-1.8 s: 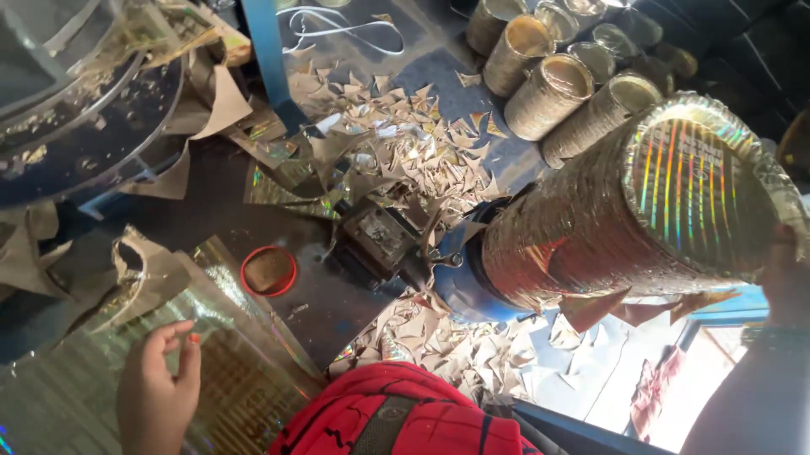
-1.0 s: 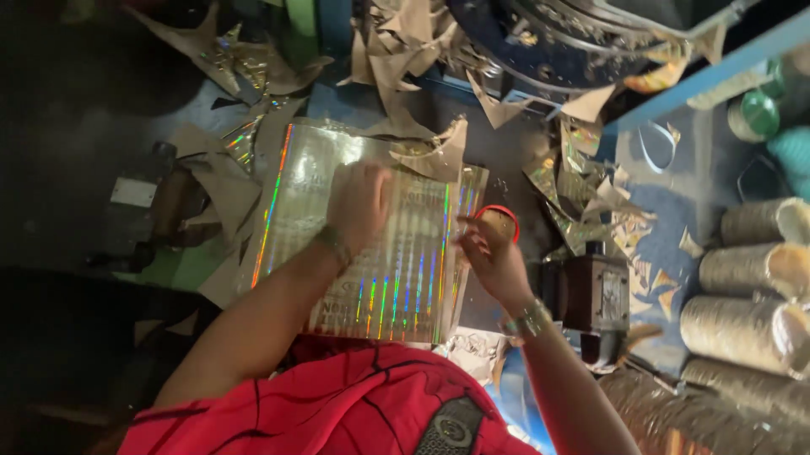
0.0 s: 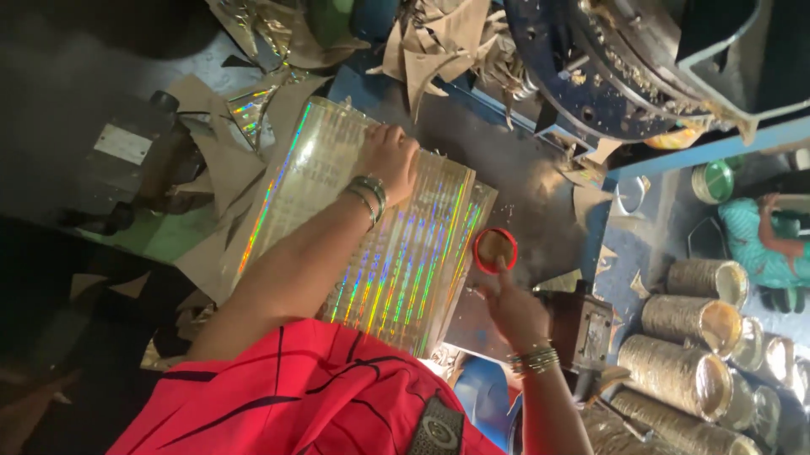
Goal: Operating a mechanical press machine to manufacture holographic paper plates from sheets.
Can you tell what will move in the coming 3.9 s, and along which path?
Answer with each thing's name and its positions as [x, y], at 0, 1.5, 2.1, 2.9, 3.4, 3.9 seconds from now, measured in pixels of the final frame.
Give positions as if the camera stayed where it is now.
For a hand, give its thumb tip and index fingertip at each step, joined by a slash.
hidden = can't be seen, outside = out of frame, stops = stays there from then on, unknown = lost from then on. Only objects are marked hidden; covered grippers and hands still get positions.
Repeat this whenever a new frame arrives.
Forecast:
press control lever: [610, 377] [610, 377] [610, 377] [620, 382] [631, 353] [642, 324]
left hand: [412, 168]/[413, 150] [389, 160]/[400, 154] [387, 155]/[400, 146] [409, 162]/[419, 150] [415, 164]/[426, 150] [420, 168]/[423, 146]
right hand: [482, 289]/[503, 260] [463, 199]/[463, 185] [466, 204]/[464, 193] [660, 402]/[661, 386] unknown

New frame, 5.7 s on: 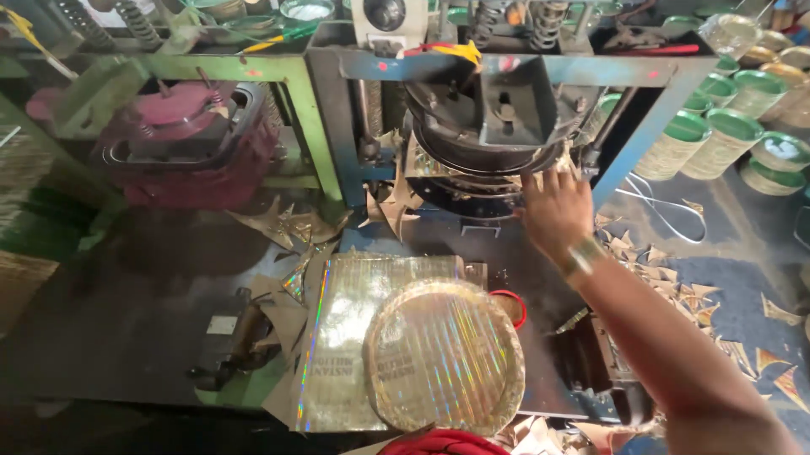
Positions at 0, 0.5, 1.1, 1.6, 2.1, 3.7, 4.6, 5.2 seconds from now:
holographic paper sheet: [373, 335] [373, 335] [459, 335] [479, 227] [494, 168] hidden hidden hidden
holographic paper plate: [443, 358] [443, 358] [443, 358] [443, 358] [443, 358] [549, 352] outside hidden
pointed holographic paper offcut: [563, 164] [491, 305] [480, 314] [473, 321] [473, 321] hidden hidden hidden
press control lever: hidden hidden hidden hidden [667, 358] hidden hidden [654, 381]
right hand: [513, 210]/[524, 172] [529, 355]/[510, 311] [579, 382]/[565, 370] [580, 244]/[567, 230] [667, 375]/[663, 358] [581, 348]/[606, 331] outside [491, 348]/[491, 308]

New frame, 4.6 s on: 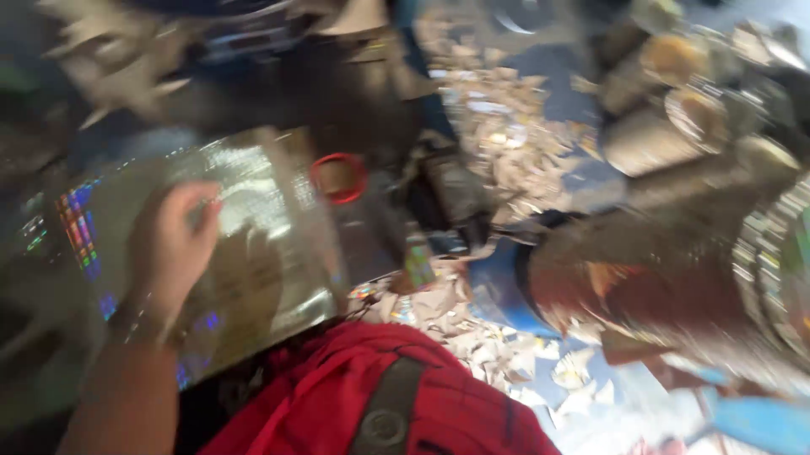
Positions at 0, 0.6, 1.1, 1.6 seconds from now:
holographic paper sheet: [209, 253] [209, 253] [201, 269] [206, 262]
left hand: [216, 204]/[211, 190] [181, 184]/[158, 164] [147, 194]/[141, 179] [137, 193]/[124, 172]
right hand: [768, 279]/[776, 248] [337, 234]/[323, 187] [228, 187]/[221, 164] [267, 170]/[253, 146]

